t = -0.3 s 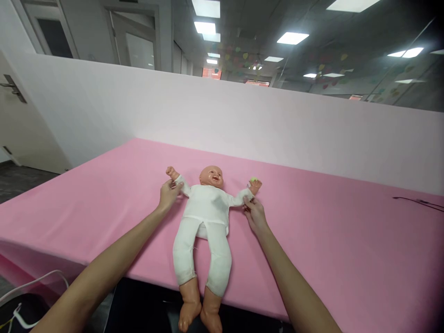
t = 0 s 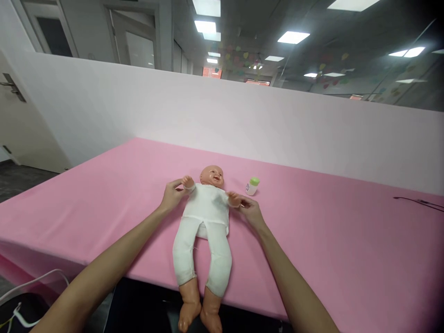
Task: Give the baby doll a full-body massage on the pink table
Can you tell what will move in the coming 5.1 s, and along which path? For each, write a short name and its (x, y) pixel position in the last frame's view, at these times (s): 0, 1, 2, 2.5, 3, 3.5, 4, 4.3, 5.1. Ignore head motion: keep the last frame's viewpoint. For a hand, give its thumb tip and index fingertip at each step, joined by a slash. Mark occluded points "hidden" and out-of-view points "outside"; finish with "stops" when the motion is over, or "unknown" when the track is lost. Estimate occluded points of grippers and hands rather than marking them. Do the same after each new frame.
left hand: (191, 189)/(192, 185) (167, 181)/(163, 186) (238, 168)/(250, 177) (242, 165)/(256, 173) unknown
right hand: (232, 205)/(231, 198) (258, 200)/(260, 203) (259, 194)/(253, 179) (243, 184)/(244, 172) (203, 198)/(221, 167) (216, 200)/(226, 190) (233, 206)/(244, 198) (222, 206)/(224, 193) (260, 208)/(261, 214)

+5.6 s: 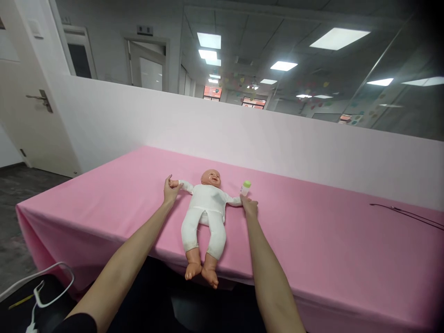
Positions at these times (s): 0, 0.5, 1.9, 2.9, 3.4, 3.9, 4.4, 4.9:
left hand: (181, 184)/(171, 174) (190, 179)/(189, 179) (195, 183)/(194, 186) (194, 186)/(195, 184) (195, 185)/(195, 185) (194, 188)/(194, 186) (197, 182)/(195, 189) (191, 196)/(192, 193)
right hand: (241, 196)/(250, 201) (239, 198)/(242, 197) (229, 195)/(230, 196) (230, 198)/(231, 196) (230, 197)/(229, 195) (230, 199)/(229, 197) (229, 193)/(230, 199) (231, 203)/(230, 199)

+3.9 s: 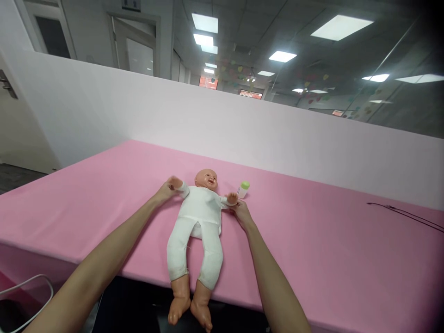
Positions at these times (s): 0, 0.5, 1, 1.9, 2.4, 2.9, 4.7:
left hand: (185, 191)/(184, 188) (187, 184)/(186, 191) (180, 201)/(182, 197) (178, 203)/(179, 199) (176, 179)/(171, 171) (158, 183)/(157, 189) (207, 187)/(221, 181)
right hand: (226, 203)/(225, 200) (224, 196)/(225, 202) (226, 207)/(225, 203) (226, 208)/(227, 207) (234, 198)/(235, 198) (249, 202)/(251, 205) (201, 205)/(217, 183)

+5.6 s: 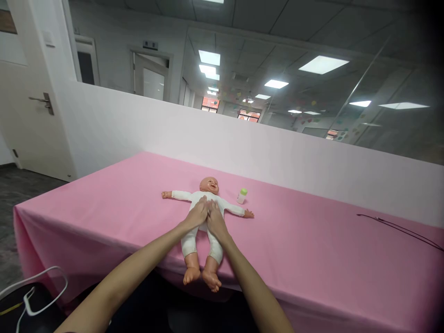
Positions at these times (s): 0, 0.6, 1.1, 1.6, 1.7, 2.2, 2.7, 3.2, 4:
left hand: (209, 201)/(210, 197) (207, 201)/(199, 194) (212, 209)/(210, 200) (210, 199)/(201, 193) (205, 200)/(197, 194) (215, 208)/(209, 199) (204, 199)/(196, 193) (214, 208)/(206, 197) (200, 217)/(197, 209)
right hand: (205, 208)/(206, 197) (211, 203)/(216, 198) (205, 211)/(206, 200) unknown

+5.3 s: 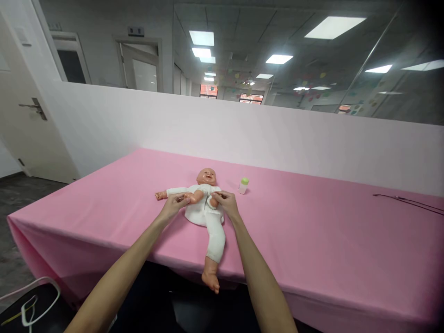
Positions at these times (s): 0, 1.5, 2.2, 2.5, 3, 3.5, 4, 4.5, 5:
left hand: (191, 198)/(195, 199) (166, 256)/(169, 249) (189, 208)/(191, 205) (163, 252)/(165, 243) (196, 196)/(198, 198) (168, 253)/(171, 244) (193, 203)/(196, 202) (174, 241)/(177, 234) (187, 207)/(190, 205)
right hand: (215, 192)/(216, 197) (246, 191)/(246, 198) (228, 183)/(228, 189) (247, 188)/(247, 195) (215, 188)/(219, 197) (247, 185)/(249, 191) (223, 185)/(224, 190) (242, 182)/(242, 186) (237, 183)/(236, 190)

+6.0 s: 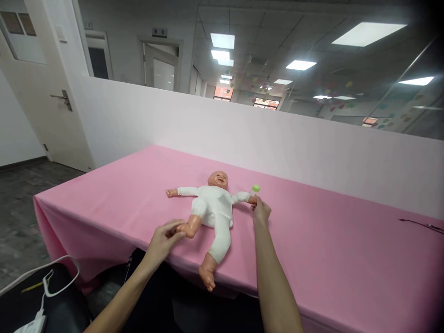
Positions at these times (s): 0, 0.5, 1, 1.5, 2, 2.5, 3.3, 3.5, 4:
left hand: (188, 231)/(189, 225) (191, 280)/(193, 267) (180, 196)/(178, 187) (187, 182)/(179, 182) (205, 183)/(203, 181) (191, 178)/(191, 184) (203, 185)/(202, 185) (188, 177)/(187, 183) (212, 195)/(211, 193)
right hand: (255, 193)/(254, 199) (261, 206)/(266, 204) (235, 256)/(234, 245) (229, 281)/(239, 259) (254, 236)/(248, 228) (236, 239)/(232, 230) (232, 221)/(231, 214) (232, 271)/(228, 256) (217, 207)/(218, 203)

